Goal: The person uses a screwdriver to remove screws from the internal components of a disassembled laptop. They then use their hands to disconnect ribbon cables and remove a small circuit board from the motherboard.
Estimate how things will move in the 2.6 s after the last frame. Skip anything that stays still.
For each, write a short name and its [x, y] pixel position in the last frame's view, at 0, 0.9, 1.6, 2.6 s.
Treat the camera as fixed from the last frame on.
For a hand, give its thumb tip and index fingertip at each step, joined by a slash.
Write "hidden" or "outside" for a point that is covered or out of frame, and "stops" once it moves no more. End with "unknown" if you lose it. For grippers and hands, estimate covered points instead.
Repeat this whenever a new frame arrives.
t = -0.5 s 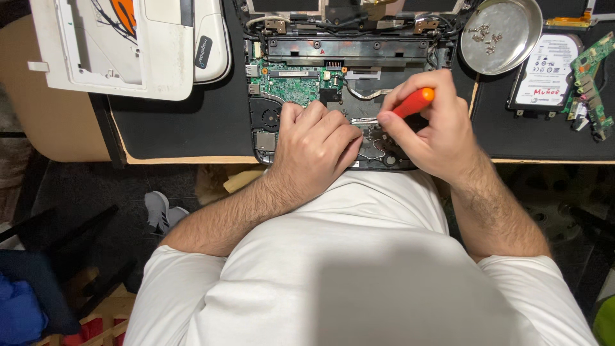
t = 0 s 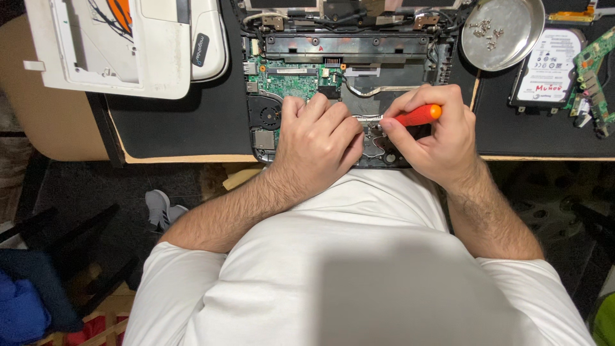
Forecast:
red and orange screwdriver: [411, 117] [410, 123] [412, 124] [428, 130]
right hand: [383, 116]/[409, 110] [380, 118]/[414, 117] [382, 115]/[414, 119] [392, 121]/[425, 120]

